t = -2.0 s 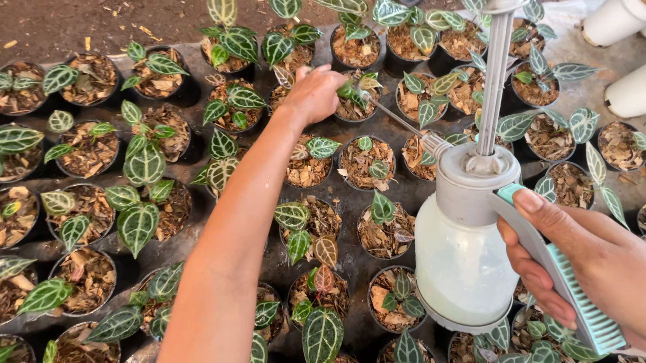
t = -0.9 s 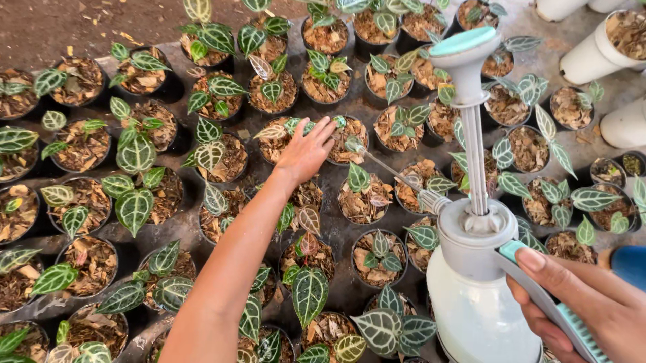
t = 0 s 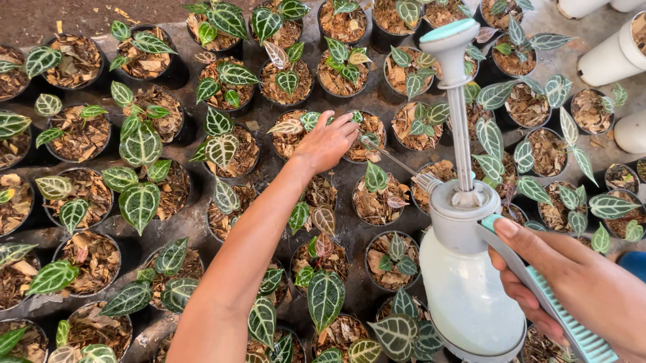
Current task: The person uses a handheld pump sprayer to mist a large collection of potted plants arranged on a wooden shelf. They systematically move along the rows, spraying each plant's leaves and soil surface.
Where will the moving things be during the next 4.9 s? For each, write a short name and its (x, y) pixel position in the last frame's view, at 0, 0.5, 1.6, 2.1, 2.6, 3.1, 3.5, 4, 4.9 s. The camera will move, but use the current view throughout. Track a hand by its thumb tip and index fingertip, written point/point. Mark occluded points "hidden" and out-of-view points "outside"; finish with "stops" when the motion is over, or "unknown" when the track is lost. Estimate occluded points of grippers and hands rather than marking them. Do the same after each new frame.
white and grey pump sprayer with teal trim: (466, 232) (510, 277) outside outside outside outside outside outside outside
left hand: (346, 141)/(355, 131) (342, 158)/(372, 158) outside outside outside outside outside/(411, 359) (394, 216)/(397, 194) (389, 248)/(390, 241)
right hand: (506, 226)/(509, 269) (566, 282)/(563, 326) outside outside outside outside outside outside outside

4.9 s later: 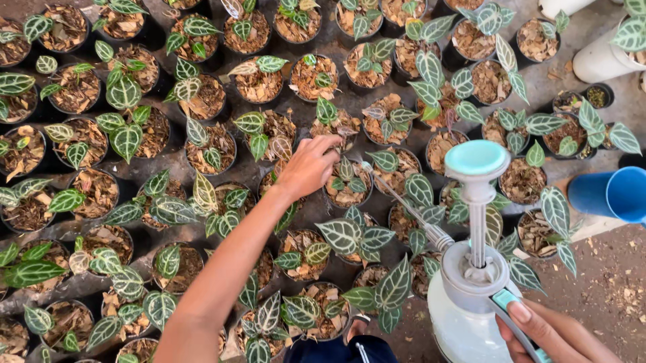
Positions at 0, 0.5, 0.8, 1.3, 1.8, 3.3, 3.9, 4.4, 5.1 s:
white and grey pump sprayer with teal trim: (474, 287) (461, 321) (451, 320) (475, 333) (468, 331) outside outside outside outside
left hand: (332, 168)/(333, 163) (325, 184)/(337, 182) (329, 189)/(342, 179) (340, 209)/(357, 205) (339, 202)/(351, 186) (366, 238)/(362, 238) (318, 248)/(335, 229) (346, 234)/(342, 230) (349, 243)/(346, 238)
right hand: (515, 329)/(513, 310) (498, 346)/outside (482, 345)/(471, 343) (512, 352)/(503, 358) (499, 355)/outside outside outside outside outside

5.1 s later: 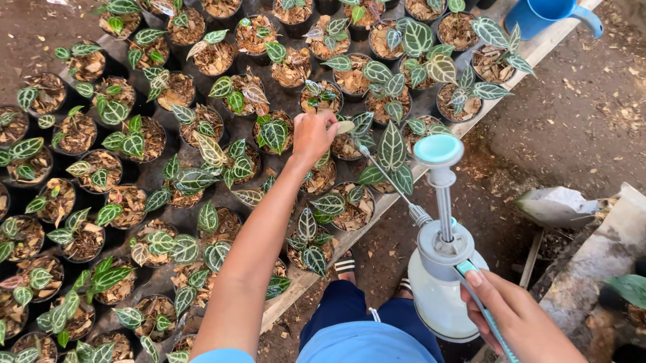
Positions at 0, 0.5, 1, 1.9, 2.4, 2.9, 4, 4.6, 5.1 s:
white and grey pump sprayer with teal trim: (446, 262) (521, 312) (547, 273) (593, 242) (597, 248) (583, 243) (637, 230) (612, 216) (624, 210)
left hand: (338, 125)/(334, 125) (363, 161)/(362, 143) (416, 168)/(387, 146) (390, 163)/(373, 145) (405, 184)/(405, 178) (379, 170)/(382, 162) (449, 178)/(442, 168) (431, 147)/(433, 126) (424, 148)/(427, 137)
right hand: (472, 277)/(472, 302) (563, 330)/(558, 352) (592, 296)/(588, 314) (624, 247)/(639, 267) (626, 254)/outside (609, 243)/(620, 270) outside (643, 221)/(643, 247) outside

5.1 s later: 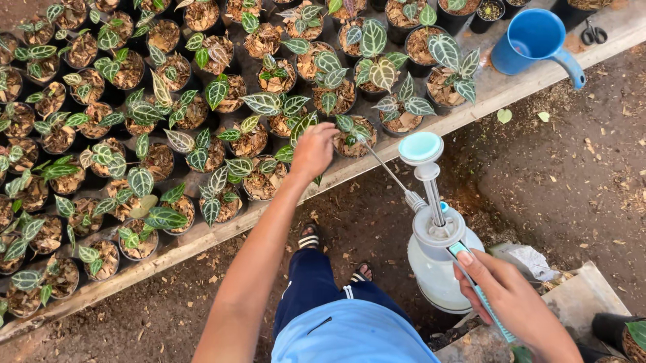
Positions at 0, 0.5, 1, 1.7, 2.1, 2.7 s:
white and grey pump sprayer with teal trim: (442, 242) (406, 193) (421, 180) (425, 147) (448, 129) (463, 123)
left hand: (329, 141)/(338, 132) (311, 99)/(314, 88) (330, 81)/(320, 67) (321, 80)/(304, 55) (320, 85)/(299, 63) (310, 82)/(305, 70)
right hand: (460, 252)/(462, 282) (422, 199)/(423, 230) (444, 189)/(444, 201) (446, 157)/(455, 181) (462, 136)/(475, 164) (483, 123)/(490, 151)

